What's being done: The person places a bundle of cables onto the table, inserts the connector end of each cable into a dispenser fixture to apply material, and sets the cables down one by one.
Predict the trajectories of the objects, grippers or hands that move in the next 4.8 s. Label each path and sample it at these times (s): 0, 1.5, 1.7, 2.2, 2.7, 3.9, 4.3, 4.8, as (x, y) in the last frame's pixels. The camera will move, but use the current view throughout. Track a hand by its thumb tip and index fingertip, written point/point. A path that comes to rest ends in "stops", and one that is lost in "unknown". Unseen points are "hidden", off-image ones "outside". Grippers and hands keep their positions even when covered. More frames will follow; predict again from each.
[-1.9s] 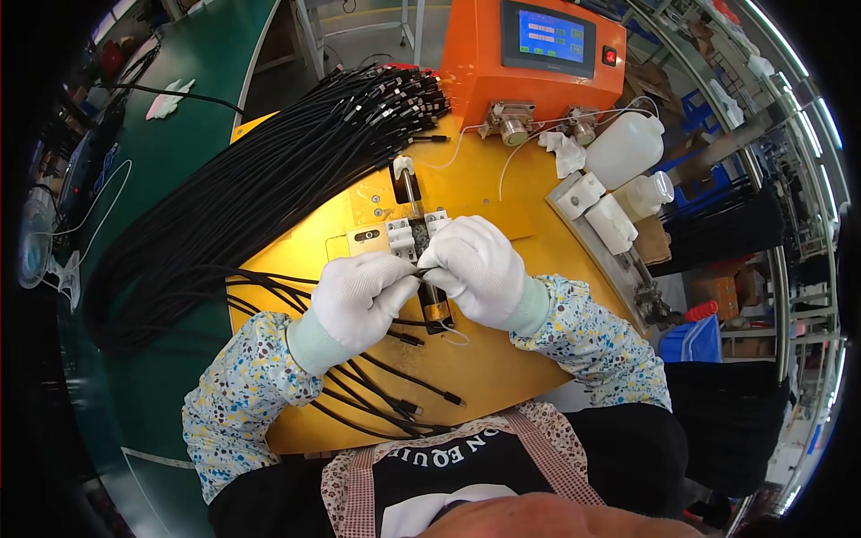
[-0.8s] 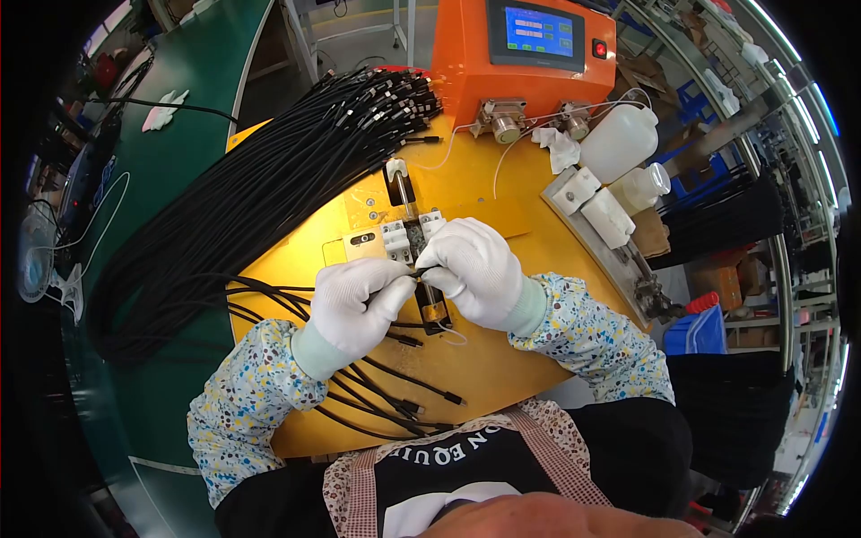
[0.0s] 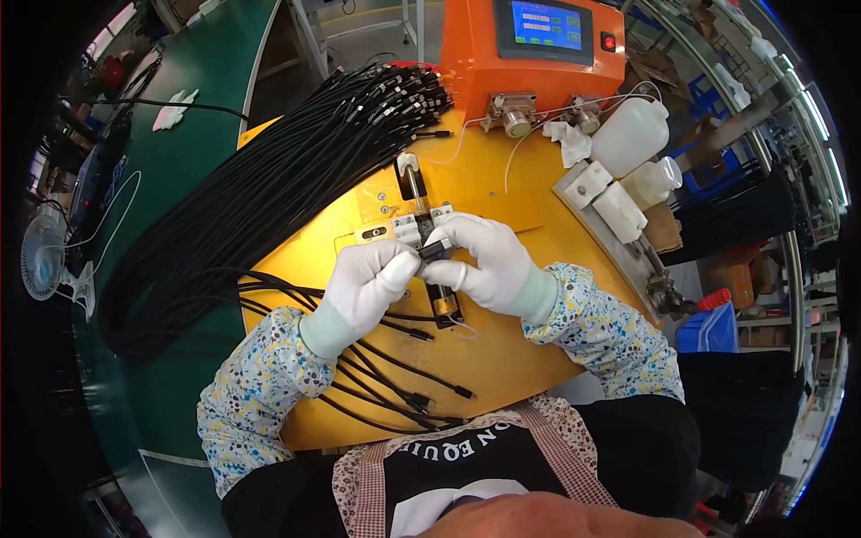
black cable with connector: (428, 252) (437, 256) (441, 257) (445, 261) (290, 305) (377, 337) (377, 337) hidden
black cable with connector: hidden hidden hidden hidden (362, 126) (427, 234) (420, 252) (295, 302)
left hand: (414, 255)/(422, 277) (422, 278)/(422, 263) (423, 280)/(425, 264) (425, 285)/(427, 268) (411, 369)/(406, 342) (393, 242)/(404, 275) (398, 263)/(404, 291) (410, 418)/(390, 384)
right hand: (425, 276)/(434, 253) (430, 278)/(429, 253) (430, 278)/(433, 256) (436, 282)/(438, 261) (386, 124)/(378, 113) (403, 261)/(415, 235) (412, 240)/(420, 225) (374, 162)/(377, 160)

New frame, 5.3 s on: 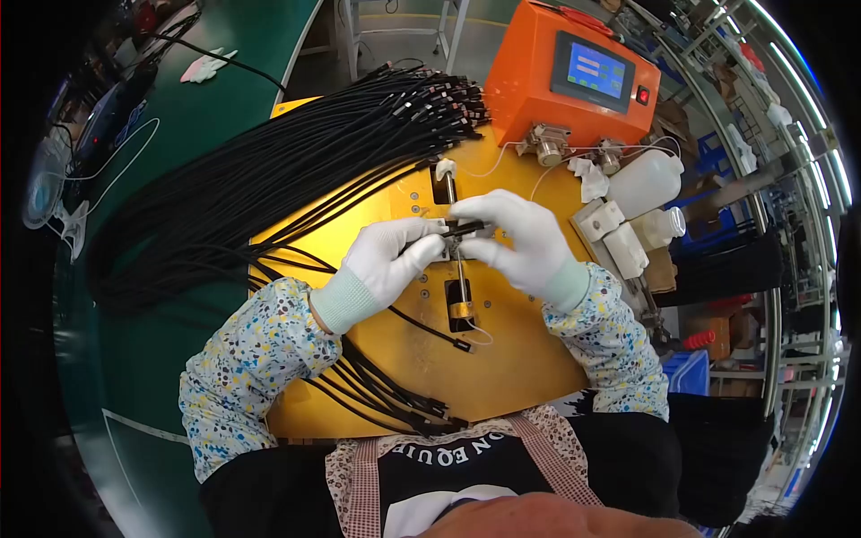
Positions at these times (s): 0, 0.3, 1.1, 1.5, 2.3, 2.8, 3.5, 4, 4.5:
black cable with connector: (455, 230) (456, 241) (450, 230) (303, 253) (301, 250) (301, 252) (413, 339) (413, 339) hidden
black cable with connector: hidden hidden hidden hidden (397, 185) (421, 182) (447, 229) (316, 235) (312, 234)
left hand: (438, 248)/(443, 235) (440, 255)/(449, 236) (417, 243)/(442, 219) (416, 247)/(441, 226) (414, 243)/(439, 225) (409, 258)/(436, 250) (420, 235)/(434, 219) (408, 277)/(445, 219) (416, 256)/(444, 220)
right hand: (464, 247)/(457, 220) (486, 241)/(479, 229) (469, 236)/(472, 231) (437, 177)/(437, 177) (464, 179)/(456, 169) (487, 181)/(489, 173) (473, 231)/(474, 226) (442, 168)/(445, 164) (416, 126)/(419, 126)

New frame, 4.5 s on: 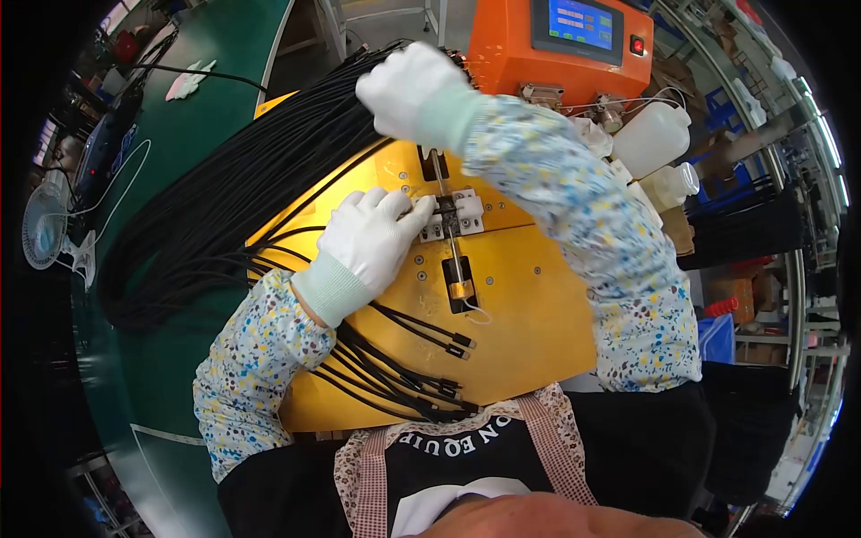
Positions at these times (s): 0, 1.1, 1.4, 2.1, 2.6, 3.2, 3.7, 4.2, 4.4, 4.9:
black cable with connector: (299, 230) (403, 314) hidden hidden hidden hidden hidden hidden hidden hidden
black cable with connector: (352, 128) (322, 194) (326, 191) (325, 190) (331, 182) (303, 288) hidden hidden hidden hidden
black cable with connector: hidden hidden hidden hidden hidden (337, 177) (428, 207) (438, 227) (438, 227) (413, 299)
left hand: (406, 239)/(431, 198) (392, 225)/(428, 200) (395, 227)/(429, 204) (397, 226)/(431, 204) (393, 222)/(427, 201) (410, 395)/(419, 364) (421, 221)/(424, 221) (420, 234)/(430, 226) (421, 231)/(430, 226) (427, 287)/(444, 254)
right hand: (391, 105)/(395, 105) (450, 211)/(452, 204) (476, 167)/(477, 163) (482, 164)/(482, 155) (481, 161)/(483, 153) (395, 137)/(398, 138) (443, 221)/(436, 175) (442, 237)/(446, 225) (441, 233)/(442, 225) (407, 97)/(397, 84)

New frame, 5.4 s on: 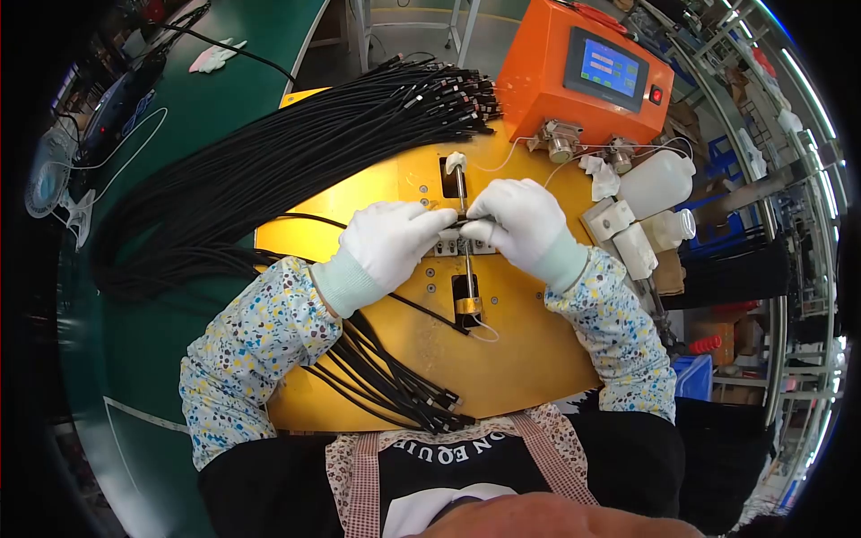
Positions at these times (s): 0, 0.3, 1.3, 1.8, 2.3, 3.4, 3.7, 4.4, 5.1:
black cable with connector: (316, 218) (323, 214) (335, 202) (333, 198) (305, 245) (311, 237) stops
black cable with connector: hidden hidden hidden hidden (461, 117) (344, 207) (345, 211) (349, 200) (349, 202)
left hand: (428, 238)/(450, 214) (417, 242)/(444, 222) (419, 238)/(450, 220) (417, 232)/(447, 220) (441, 308)/(466, 277) (446, 264)/(450, 254) (446, 271)/(450, 257) (431, 233)/(449, 212) (425, 244)/(453, 219)
right hand: (466, 231)/(478, 220) (487, 218)/(494, 217) (504, 214)/(511, 213) (504, 194)/(511, 192) (485, 120)/(482, 115) (462, 260)/(470, 248) (459, 261)/(467, 252) (478, 230)/(481, 222) (447, 140)/(452, 131)

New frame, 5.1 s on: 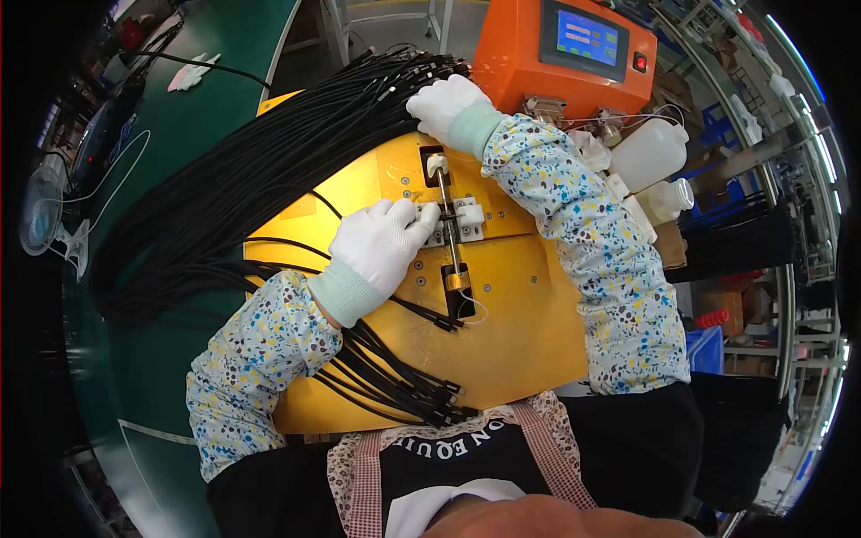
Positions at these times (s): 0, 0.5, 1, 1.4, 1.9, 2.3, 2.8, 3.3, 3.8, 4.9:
black cable with connector: (326, 203) (321, 204) (320, 216) (418, 327) (418, 327) (418, 327) (418, 327) (418, 327) hidden hidden
black cable with connector: (397, 124) (397, 141) (383, 164) (443, 249) (317, 209) (321, 207) (323, 208) (314, 216) (415, 313) hidden
black cable with connector: hidden hidden hidden hidden hidden hidden (401, 111) (380, 170) (439, 238) (318, 248)
left hand: (408, 237)/(434, 209) (403, 237)/(428, 211) (405, 285)/(433, 272) (436, 266)/(438, 254) (404, 228)/(435, 205) (400, 235)/(431, 208) (404, 235)/(432, 210) (407, 227)/(435, 209) (426, 251)/(431, 238) (442, 306)/(433, 292)
right hand: (426, 128)/(430, 119) (463, 143)/(449, 129) (464, 173)/(469, 165) (458, 258)/(455, 247) (462, 217)/(463, 209) (454, 145)/(455, 137) (434, 115)/(435, 106) (462, 162)/(462, 151) (452, 243)/(454, 233) (466, 153)/(475, 153)

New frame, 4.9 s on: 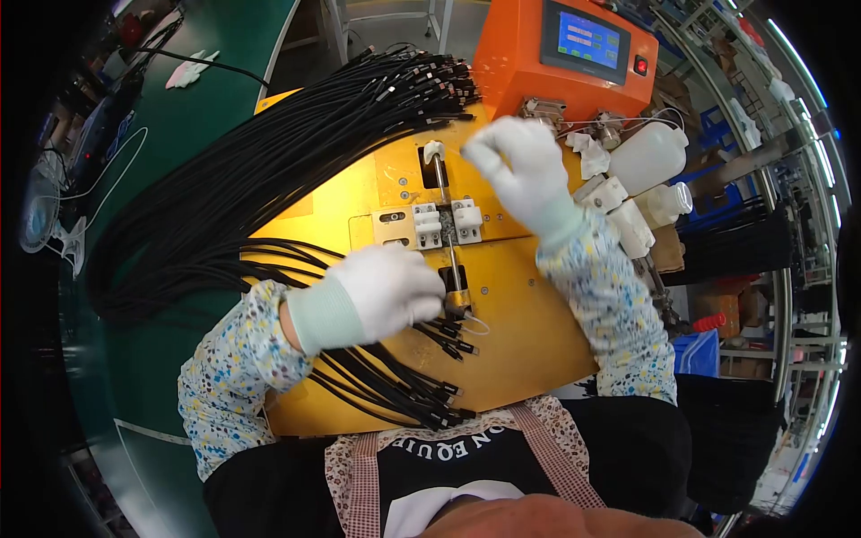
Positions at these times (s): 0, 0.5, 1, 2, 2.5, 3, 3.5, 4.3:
black cable with connector: (316, 249) (414, 320) (414, 320) (414, 320) (414, 320) (414, 320) (414, 320) hidden
black cable with connector: hidden (404, 134) (440, 241) (440, 219) (299, 229) (298, 228) (301, 214) (314, 280)
left hand: (441, 309)/(431, 294) (408, 211)/(422, 172) (430, 254)/(436, 235) (416, 231)/(428, 213) (398, 236)/(432, 212) (401, 236)/(431, 214) (399, 228)/(430, 211) (390, 363)/(402, 352)
right hand: (467, 155)/(476, 155) (451, 136)/(442, 127) (456, 248)/(444, 232) (472, 221)/(471, 208) (481, 197)/(485, 190) (481, 197)/(485, 190) (483, 194)/(487, 189) (402, 128)/(401, 127)

